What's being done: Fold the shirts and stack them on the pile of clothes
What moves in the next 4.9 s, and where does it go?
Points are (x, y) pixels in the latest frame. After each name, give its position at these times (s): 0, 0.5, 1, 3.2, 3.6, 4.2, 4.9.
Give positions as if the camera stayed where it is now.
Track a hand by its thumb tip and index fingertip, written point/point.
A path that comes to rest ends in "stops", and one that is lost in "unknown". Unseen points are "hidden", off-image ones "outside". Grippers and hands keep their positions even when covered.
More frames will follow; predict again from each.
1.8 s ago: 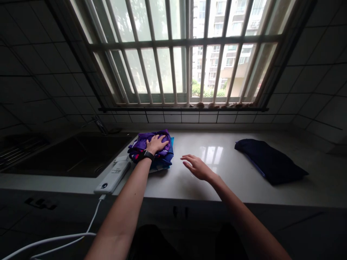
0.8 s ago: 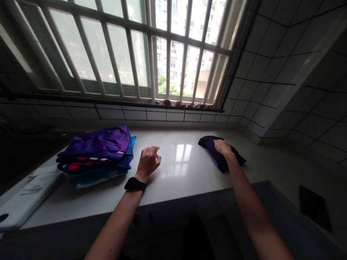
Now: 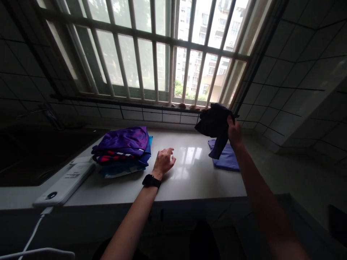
navy shirt with patterned shoulders: (217, 126) (183, 170) (183, 161) (191, 183) (195, 201) (172, 216) (186, 180)
left hand: (172, 156)/(175, 152) (171, 153)/(170, 149) (156, 146)/(156, 146) (182, 161)/(181, 162) (182, 183)/(177, 185) (163, 152)/(158, 162) (149, 139)/(148, 128)
right hand: (228, 114)/(223, 118) (187, 147)/(184, 144) (196, 142)/(195, 141) (187, 153)/(185, 154) (188, 170)/(187, 166) (173, 201)/(169, 177) (211, 139)/(208, 131)

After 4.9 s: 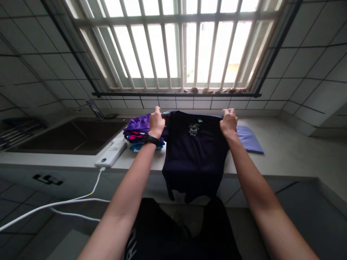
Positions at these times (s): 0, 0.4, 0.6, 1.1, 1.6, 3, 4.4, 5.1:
navy shirt with patterned shoulders: (195, 155) (195, 162) (195, 162) (196, 161) (201, 163) (201, 162) (202, 163) (199, 162)
left hand: (163, 122)/(162, 113) (182, 142)/(184, 140) (179, 141)/(180, 139) (176, 140)/(179, 138) (174, 140)/(178, 139) (185, 145)/(187, 139) stops
right hand: (222, 120)/(220, 113) (195, 141)/(196, 137) (195, 141)/(197, 136) (220, 138)/(224, 131) (236, 135)/(235, 129) (229, 133)/(230, 134) (234, 136)/(232, 130) (202, 140)/(200, 136)

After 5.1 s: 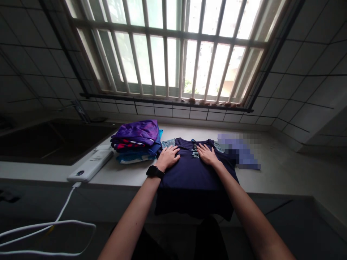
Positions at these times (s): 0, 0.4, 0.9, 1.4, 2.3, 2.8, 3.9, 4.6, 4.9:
left hand: (179, 155)/(180, 150) (178, 152)/(181, 148) (178, 155)/(180, 151) (178, 155)/(180, 150) (178, 155)/(180, 150) (178, 155)/(180, 150) (179, 155)/(180, 150) (170, 148)/(171, 146) (166, 146)/(167, 144)
right hand: (198, 151)/(195, 146) (206, 146)/(202, 144) (229, 147)/(235, 143) (225, 147)/(229, 143) (226, 152)/(230, 146) (230, 150)/(225, 145) (221, 168)/(219, 163) (206, 154)/(211, 149) (206, 154)/(210, 149)

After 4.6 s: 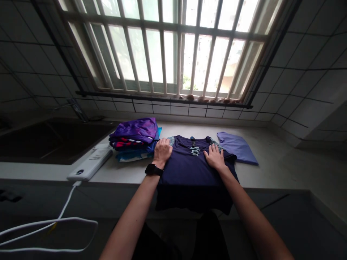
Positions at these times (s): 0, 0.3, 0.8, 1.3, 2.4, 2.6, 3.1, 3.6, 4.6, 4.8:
left hand: (169, 146)/(170, 144) (165, 144)/(166, 143) (165, 148)/(167, 141) (163, 148)/(165, 145) (169, 156)/(167, 150) (164, 155)/(165, 153) (173, 150)/(173, 146) (172, 143)/(173, 141) (164, 128)/(166, 132) (173, 133)/(172, 137)
right hand: (205, 151)/(210, 146) (205, 151)/(210, 146) (205, 152)/(209, 146) (205, 152)/(209, 146) (205, 152)/(209, 146) (205, 152)/(209, 146) (205, 152)/(209, 146) (203, 146)/(208, 142) (209, 138)/(212, 134) (208, 138)/(210, 135)

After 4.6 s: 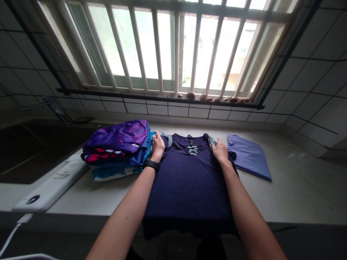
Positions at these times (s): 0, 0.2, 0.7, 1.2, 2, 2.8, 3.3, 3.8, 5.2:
navy shirt with patterned shoulders: (190, 184) (190, 184) (190, 184) (196, 185) (198, 210) (193, 180) (196, 189) (195, 191) (197, 184)
left hand: (159, 132)/(161, 137) (170, 138)/(169, 143) (170, 147)/(170, 135) (164, 142)/(171, 138) (154, 209)/(173, 198) (166, 153)/(174, 151) (158, 175)/(166, 169) (143, 200)/(160, 197) (163, 180)/(171, 172)
right hand: (213, 144)/(216, 139) (213, 144)/(215, 141) (210, 145)/(210, 141) (222, 143)/(220, 139) (236, 194)/(237, 193) (213, 153)/(212, 148) (237, 182)/(242, 179) (253, 202)/(243, 202) (229, 193)/(235, 184)

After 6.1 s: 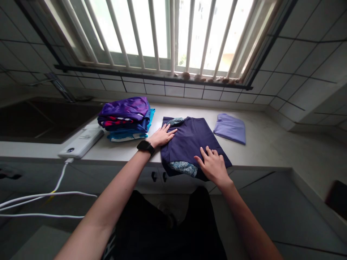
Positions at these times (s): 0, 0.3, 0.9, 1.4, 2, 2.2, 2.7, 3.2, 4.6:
navy shirt with patterned shoulders: (191, 146) (190, 146) (189, 151) (189, 144) (186, 142) (185, 144) (187, 140) (186, 140) (179, 136)
left hand: (173, 135)/(176, 130) (178, 172)/(183, 160) (164, 168)/(170, 163) (177, 132)/(178, 125) (178, 132)/(176, 131) (177, 129)/(176, 130) (180, 133)/(183, 127) (179, 134)/(177, 129) (173, 128)/(169, 127)
right hand: (196, 157)/(200, 148) (217, 179)/(208, 160) (223, 170)/(214, 168) (199, 138)/(199, 129) (190, 141)/(191, 131) (189, 137)/(190, 129) (184, 133)/(185, 126) (182, 141)/(182, 131) (192, 126)/(194, 123)

